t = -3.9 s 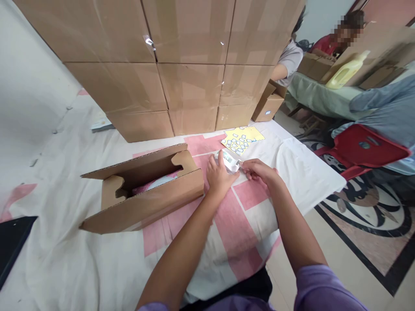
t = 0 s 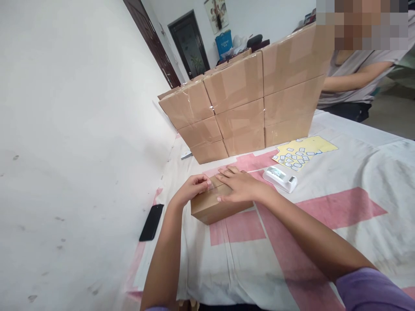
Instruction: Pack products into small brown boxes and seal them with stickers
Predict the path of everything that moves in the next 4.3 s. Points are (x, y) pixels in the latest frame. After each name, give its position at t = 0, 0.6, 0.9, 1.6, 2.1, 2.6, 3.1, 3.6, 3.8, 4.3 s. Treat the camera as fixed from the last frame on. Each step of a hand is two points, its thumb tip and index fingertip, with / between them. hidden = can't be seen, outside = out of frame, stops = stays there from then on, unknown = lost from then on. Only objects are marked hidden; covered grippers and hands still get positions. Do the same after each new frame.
left hand: (212, 182)/(208, 187) (220, 188)/(214, 187) (220, 188)/(214, 187) (217, 182)/(210, 183) (220, 186)/(211, 182) (222, 189)/(213, 184) (220, 191)/(215, 181) (221, 184)/(217, 180) (220, 184)/(213, 166) (215, 178)/(211, 167)
right hand: (217, 200)/(215, 176) (222, 207)/(214, 179) stops

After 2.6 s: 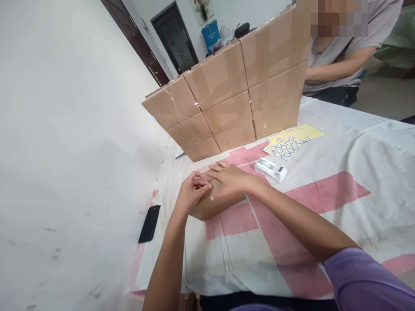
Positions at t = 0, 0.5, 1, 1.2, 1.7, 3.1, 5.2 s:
left hand: (212, 185)/(203, 181) (210, 188)/(206, 178) (211, 180)/(208, 177) (211, 180)/(203, 163) (206, 175)/(201, 164) (205, 182)/(200, 170) unknown
right hand: (211, 201)/(205, 175) (211, 200)/(204, 176) (212, 200)/(205, 176) (211, 201)/(205, 176) (213, 202)/(205, 175) (298, 148)/(293, 149) (240, 191)/(239, 183)

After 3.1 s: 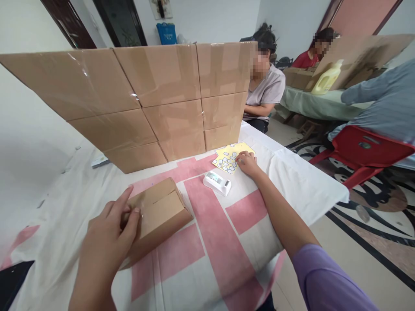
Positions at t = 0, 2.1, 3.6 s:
right hand: (239, 162)/(235, 162) (186, 214)/(185, 203) (185, 211)/(180, 196)

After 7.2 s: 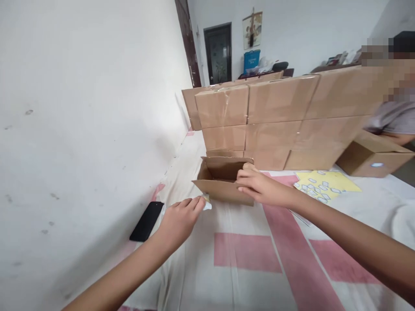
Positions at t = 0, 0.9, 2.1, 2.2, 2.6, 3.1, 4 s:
small brown cardboard box: (225, 180) (265, 262) (253, 219) (255, 218) (257, 215) (254, 218) (253, 219)
white printed product pouch: (205, 204) (261, 204) hidden hidden hidden hidden hidden
left hand: (191, 210)/(204, 204) (239, 174)/(242, 185) (220, 196)/(221, 186) (218, 195)/(218, 185) (240, 216)/(233, 200) (236, 230)/(240, 228) (223, 208)/(215, 183)
right hand: (239, 186)/(237, 192) (284, 248)/(263, 223) (286, 189)/(275, 191) (307, 203)/(291, 203) (298, 213)/(294, 196) (294, 228)/(291, 205) (291, 220)/(293, 193)

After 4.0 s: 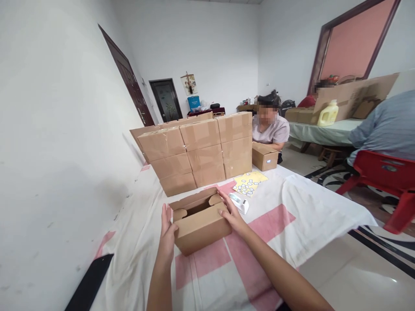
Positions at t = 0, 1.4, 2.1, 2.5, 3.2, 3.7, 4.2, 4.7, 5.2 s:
small brown cardboard box: (200, 222) (194, 214) stops
left hand: (175, 224)/(164, 204) (260, 228)/(257, 235) (251, 221)/(240, 204) (251, 222)/(241, 203) (250, 221)/(242, 204) (249, 221)/(240, 202) (248, 221)/(240, 202) stops
right hand: (220, 210)/(219, 191) (243, 193)/(243, 200) (239, 197)/(242, 203) (237, 197)/(243, 201) (237, 195)/(242, 199) (239, 196)/(244, 202) (241, 197)/(247, 201) (249, 200)/(253, 204) (250, 200)/(253, 206)

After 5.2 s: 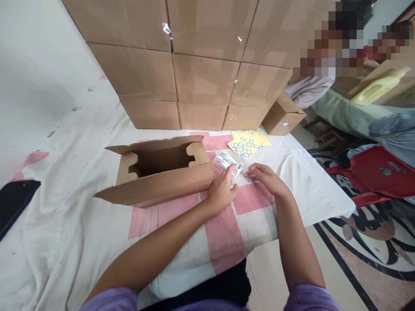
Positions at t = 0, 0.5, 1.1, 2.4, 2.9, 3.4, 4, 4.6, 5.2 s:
left hand: (233, 185)/(235, 166) (234, 185)/(240, 167) (235, 184)/(237, 164) (237, 186)/(244, 171) (236, 186)/(243, 169) (237, 186)/(243, 169) (236, 183)/(234, 162) stops
right hand: (249, 168)/(249, 174) (249, 168)/(251, 174) (252, 164)/(254, 171) (247, 171)/(250, 181) stops

